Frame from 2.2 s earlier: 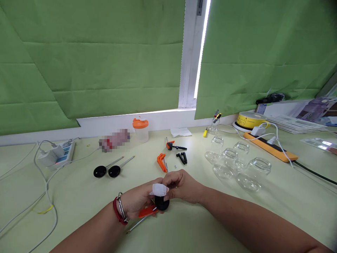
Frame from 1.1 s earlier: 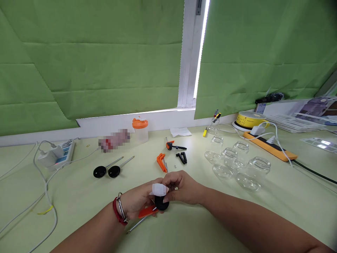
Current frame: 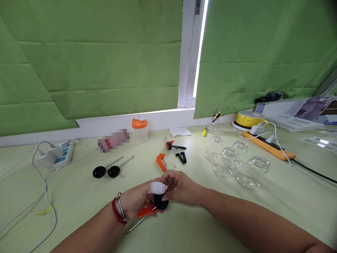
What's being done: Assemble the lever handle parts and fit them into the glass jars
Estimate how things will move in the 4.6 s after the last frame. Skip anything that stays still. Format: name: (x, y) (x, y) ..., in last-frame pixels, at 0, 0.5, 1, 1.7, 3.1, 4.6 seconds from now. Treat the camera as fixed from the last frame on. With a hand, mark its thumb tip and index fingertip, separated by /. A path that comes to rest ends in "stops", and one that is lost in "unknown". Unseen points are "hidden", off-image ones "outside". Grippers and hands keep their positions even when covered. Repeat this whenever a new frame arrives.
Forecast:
assembled black lid with orange lever and metal tube: (160, 202) (160, 202) (160, 202) (160, 202) (162, 187) (184, 144)
left hand: (165, 188)/(168, 190) (165, 189)/(167, 191) (165, 189)/(168, 191) (164, 187)/(168, 192) (173, 205)/(163, 163) (141, 169)/(134, 160)
right hand: (163, 203)/(167, 190) (164, 203)/(167, 190) (164, 204)/(168, 191) (165, 203)/(162, 191) (162, 196)/(168, 199) (193, 150)/(192, 150)

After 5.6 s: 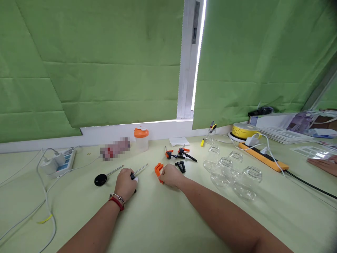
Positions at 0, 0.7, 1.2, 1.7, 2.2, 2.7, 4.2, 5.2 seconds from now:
black round lid with metal tube: (132, 176) (147, 180) (152, 182) (152, 183) (155, 189) (157, 192) (162, 202) (155, 186)
orange plastic lever: (160, 169) (175, 162) (176, 171) (176, 170) (172, 185) (172, 188) (167, 199) (161, 179)
left hand: (134, 178)/(134, 175) (153, 179)/(153, 177) (159, 185)/(157, 180) (160, 188)/(157, 180) (165, 196)/(161, 188) (168, 204)/(162, 191) (160, 187)/(170, 188) (150, 173)/(157, 175)
right hand: (162, 180)/(164, 180) (181, 170)/(180, 166) (181, 177)/(179, 176) (182, 177)/(179, 175) (179, 187)/(178, 187) (179, 193)/(178, 194) (176, 202)/(175, 203) (176, 195)/(169, 193)

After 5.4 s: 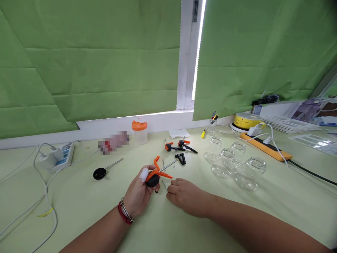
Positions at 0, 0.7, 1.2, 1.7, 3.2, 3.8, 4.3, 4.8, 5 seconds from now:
black round lid with metal tube: (153, 181) (157, 184) (160, 186) (163, 188) (169, 197) (167, 193) (163, 187) (157, 178) (156, 177)
orange plastic lever: (159, 173) (162, 177) (165, 180) (168, 182) (166, 191) (161, 186) (158, 182) (159, 171) (157, 169)
short metal rod: (164, 186) (155, 211) (154, 218) hidden hidden hidden hidden hidden hidden
left hand: (150, 167)/(156, 168) (155, 170)/(161, 175) (158, 171)/(164, 177) (160, 174)/(167, 179) (165, 180)/(172, 193) (168, 184)/(175, 180) (170, 189)/(172, 179) (163, 177)/(164, 171) (161, 175)/(162, 170)
right hand: (174, 198)/(173, 199) (165, 225)/(168, 227) (163, 245)/(165, 245) (160, 227)/(153, 233) (165, 185)/(163, 187) (171, 196)/(162, 192) (169, 191)/(162, 183) (184, 160)/(182, 162) (187, 161)/(187, 163)

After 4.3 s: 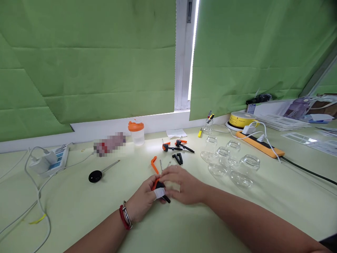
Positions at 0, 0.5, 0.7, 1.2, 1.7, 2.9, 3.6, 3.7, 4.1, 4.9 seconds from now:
black round lid with metal tube: (160, 188) (155, 179) (153, 178) (149, 175) (149, 175) (150, 178) (157, 184) (158, 184) (159, 189) (160, 190)
orange plastic lever: (155, 183) (156, 172) (154, 170) (150, 167) (151, 168) (150, 168) hidden hidden hidden hidden
black plastic handle piece: (180, 158) (180, 156) (183, 158) (177, 165) (168, 182) (167, 183) (160, 188) (162, 189) (164, 197) (164, 201)
left hand: (168, 190)/(169, 180) (160, 178)/(161, 172) (158, 176)/(159, 171) (154, 172)/(154, 168) (155, 174)/(155, 167) (157, 180)/(147, 164) (167, 201)/(154, 161) (167, 203)/(154, 162) (170, 212)/(157, 164) (169, 214)/(164, 168)
right hand: (167, 192)/(160, 184) (181, 160)/(179, 162) (185, 161)/(184, 163) (178, 168)/(173, 164) (172, 184)/(165, 185) (168, 186)/(158, 183) (162, 193)/(156, 190) (162, 192)/(156, 189) (162, 192)/(156, 181) (162, 195)/(158, 193)

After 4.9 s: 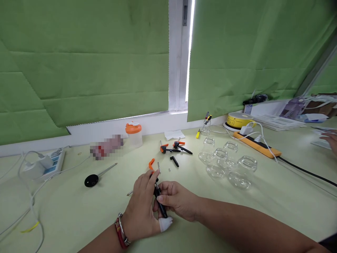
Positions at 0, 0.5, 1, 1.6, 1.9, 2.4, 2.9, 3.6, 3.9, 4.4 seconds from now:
black round lid with metal tube: (156, 193) (155, 191) (155, 203) (154, 203) (155, 203) (155, 204) (156, 206) stops
left hand: (167, 218)/(160, 171) (164, 209)/(156, 170) (157, 191)/(161, 184) (156, 189)/(162, 184) (156, 190)/(162, 185) (161, 192)/(166, 189) (161, 195)/(163, 193) (162, 198)/(167, 192) stops
right hand: (158, 198)/(155, 196) (156, 195)/(159, 195) (173, 172)/(171, 176) (174, 176)/(173, 179) (170, 177)/(169, 178) (160, 194)/(159, 192) (157, 199)/(157, 198) (160, 202)/(159, 197) stops

